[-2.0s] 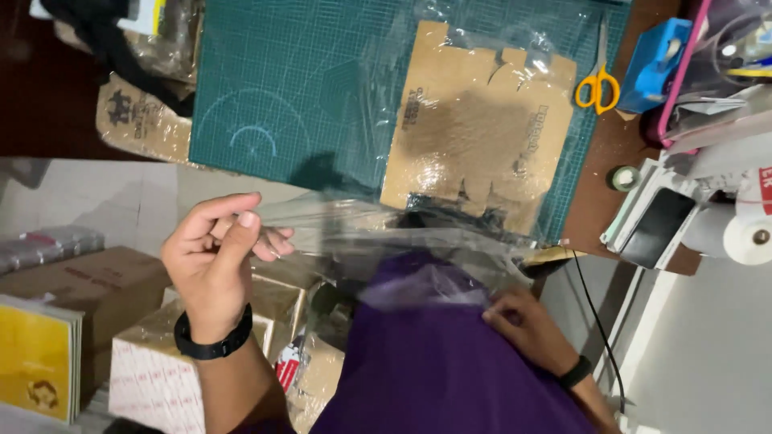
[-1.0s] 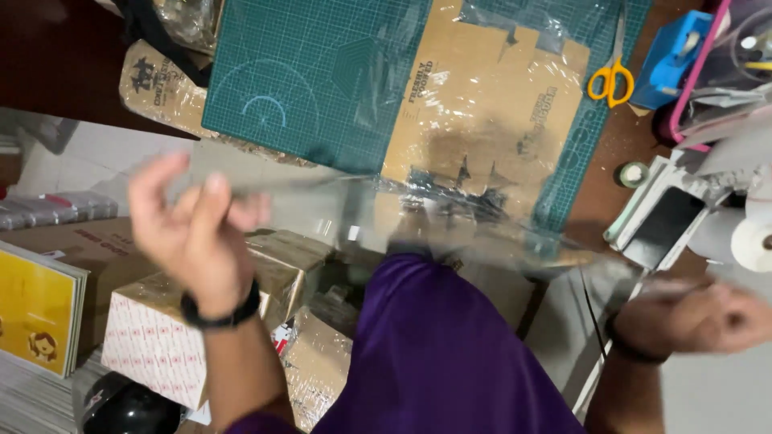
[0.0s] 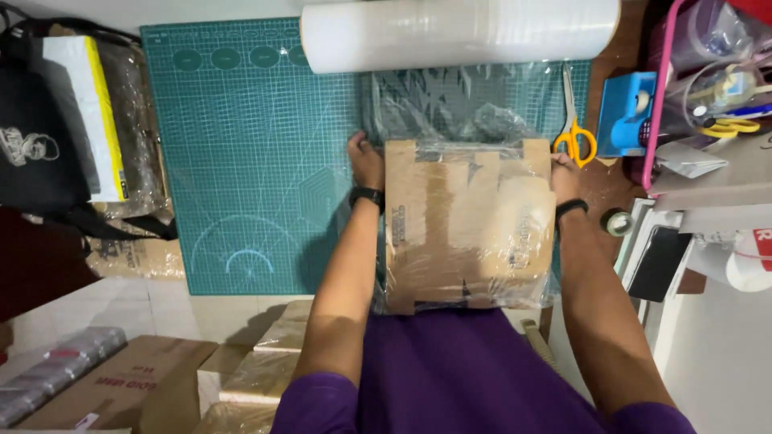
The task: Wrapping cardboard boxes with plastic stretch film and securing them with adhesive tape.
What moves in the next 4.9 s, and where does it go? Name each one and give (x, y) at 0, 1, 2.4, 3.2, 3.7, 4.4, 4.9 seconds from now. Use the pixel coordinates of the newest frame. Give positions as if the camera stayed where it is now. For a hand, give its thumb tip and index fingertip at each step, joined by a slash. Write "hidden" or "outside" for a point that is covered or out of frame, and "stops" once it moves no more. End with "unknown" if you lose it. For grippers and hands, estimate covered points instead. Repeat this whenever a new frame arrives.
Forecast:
roll of stretch film: (458, 33) (458, 33) (475, 35) (469, 287) (466, 303) (476, 347) (462, 347)
orange-handled scissors: (573, 129) (565, 124) (578, 192) stops
left hand: (364, 144)/(361, 136) (389, 160)/(367, 131) (383, 147)/(394, 137) (298, 250)/(309, 235) (322, 316)/(322, 295) (338, 361)/(326, 357) (378, 383)/(343, 353)
right hand: (552, 160)/(544, 159) (560, 150)/(566, 130) (465, 92)/outside (474, 336)/(470, 266) (544, 321)/(579, 299) (652, 321)/(645, 347) (608, 319)/(601, 328)

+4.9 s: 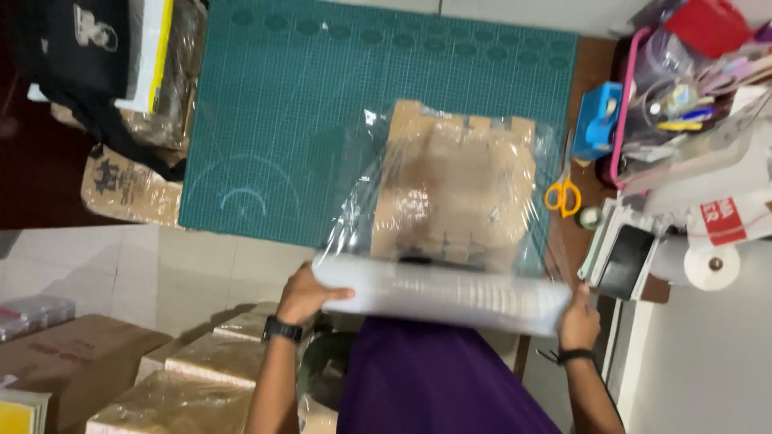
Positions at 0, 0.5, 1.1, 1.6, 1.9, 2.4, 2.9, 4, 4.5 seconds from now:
roll of stretch film: (443, 294) (436, 284) (431, 285) (436, 289) (437, 301) (430, 291) (427, 287) (423, 290) (401, 309)
orange-handled scissors: (563, 186) (563, 186) (563, 186) (558, 181) (557, 184) (617, 275) (590, 310) (399, 278) (470, 254)
left hand: (359, 294)/(329, 272) (358, 269)/(329, 253) (417, 284)/(402, 287) (420, 286)/(417, 283) (433, 292)/(409, 299) (432, 289)/(413, 288) (427, 282)/(408, 292) (423, 283)/(408, 289) (397, 304)/(388, 310)
right hand: (584, 284)/(577, 306) (575, 276)/(555, 298) (549, 276)/(552, 287) (551, 201)/(566, 187) (551, 198)/(572, 183) (627, 300)/(605, 272) (608, 343)/(585, 311) (406, 300)/(401, 277) (456, 281)/(453, 258)

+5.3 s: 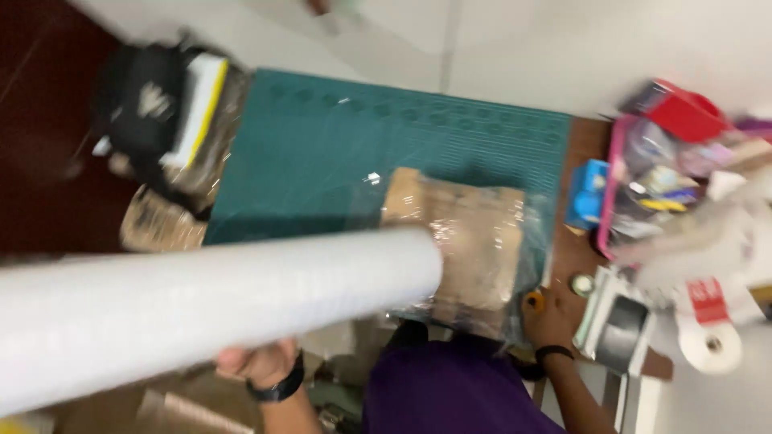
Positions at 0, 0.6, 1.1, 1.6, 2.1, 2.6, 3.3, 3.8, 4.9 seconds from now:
cardboard box: (464, 247) (464, 247) (464, 247) (464, 247) (447, 254) (439, 246) stops
roll of stretch film: (205, 307) (570, 12) (548, 42) (539, 93) stops
left hand: (224, 357)/(201, 292) (589, 100)/(522, 57) (574, 107)/(506, 68) (408, 158)/(384, 143) (374, 203)/(375, 216) (370, 202)/(371, 209) (355, 187)/(360, 159) (363, 167)/(368, 153) (365, 181)/(378, 178)
right hand: (529, 304)/(543, 291) (563, 345)/(562, 340) (565, 263)/(560, 260) (547, 227)/(534, 237) (533, 231)/(530, 234) (528, 223)/(526, 241) (535, 215)/(535, 185) (524, 228)/(511, 222) (520, 220)/(521, 222)

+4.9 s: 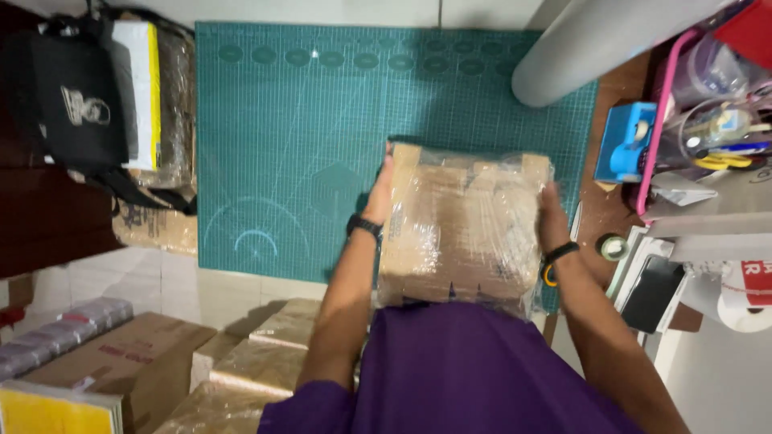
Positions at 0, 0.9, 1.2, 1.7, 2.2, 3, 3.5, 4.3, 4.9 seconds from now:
red packing tape dispenser: (748, 31) (748, 31) (748, 31) (748, 31) (748, 31) (748, 31) (748, 31) (748, 31) (747, 9)
left hand: (372, 166)/(385, 155) (365, 230)/(357, 229) (372, 237)/(374, 241) (369, 216)/(370, 206) (322, 293)/(337, 282) (381, 248)/(399, 239) (401, 248)/(386, 239) (392, 252)/(383, 260) (378, 258)/(371, 258)
right hand: (559, 191)/(558, 189) (540, 229)/(557, 226) (540, 224)/(538, 225) (576, 199)/(566, 195) (555, 299)/(547, 300) (555, 263)/(547, 258) (527, 259)/(529, 247) (524, 264)/(532, 245) (754, 32)/outside

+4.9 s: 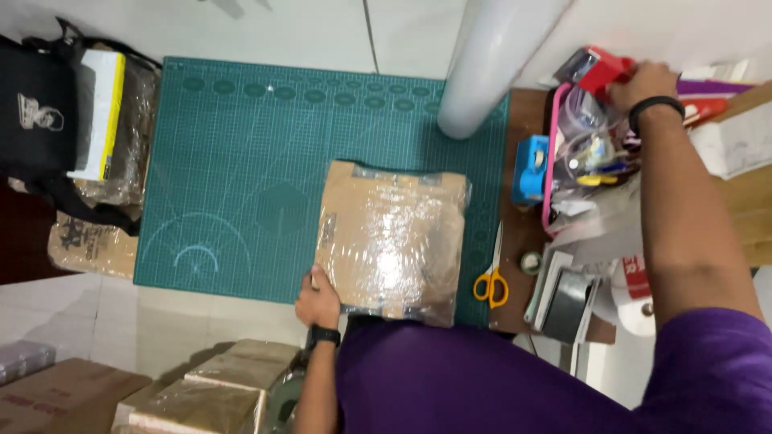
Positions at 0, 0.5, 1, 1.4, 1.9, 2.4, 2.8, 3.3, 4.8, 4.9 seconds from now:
red packing tape dispenser: (601, 72) (638, 49) (618, 257) (544, 345) (545, 276) (525, 265) (514, 280) (466, 389) (566, 228) (560, 220)
left hand: (315, 268)/(311, 273) (316, 270)/(312, 268) (449, 331)/(438, 255) (510, 346)/(510, 332) (518, 224)/(516, 226) (467, 179)/(454, 163) (496, 184)/(494, 171) (487, 278)/(492, 270) (533, 201)/(524, 210) (527, 194)/(519, 204)
right hand: (607, 87)/(629, 71) (666, 68)/(666, 57) (645, 291)/(635, 283) (543, 365)/(544, 350) (513, 293)/(545, 266) (507, 270)/(509, 249) (501, 281)/(502, 260) (455, 392)/(465, 365) (530, 254)/(556, 228) (526, 245)/(552, 220)

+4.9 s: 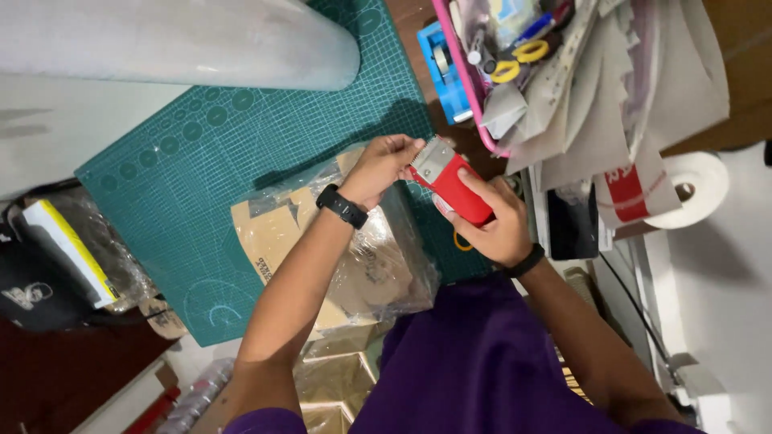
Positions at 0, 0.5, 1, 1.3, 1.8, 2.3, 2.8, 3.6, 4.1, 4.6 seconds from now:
cardboard box: (340, 241) (340, 241) (340, 241) (340, 241) (340, 241) (340, 241) (340, 241) (356, 238) (357, 260) (380, 259)
red packing tape dispenser: (454, 186) (443, 170) (428, 168) (415, 192) (439, 235) (457, 331) (460, 313) (508, 262) (471, 191) (499, 178)
left hand: (428, 141)/(429, 152) (401, 116)/(416, 139) (389, 113)/(381, 126) (376, 131)/(364, 123) (367, 133)/(351, 135) (453, 254)/(455, 249) (454, 318)/(438, 295) (265, 214)/(260, 192) (235, 282)/(255, 273) (228, 340)/(251, 313)
right hand: (449, 212)/(461, 171) (439, 200)/(448, 157) (423, 186)/(430, 146) (413, 201)/(414, 166) (442, 244)/(440, 214) (460, 344)/(462, 312) (466, 317)/(455, 301) (490, 313)/(504, 280) (453, 245)/(435, 223) (465, 268)/(466, 251)

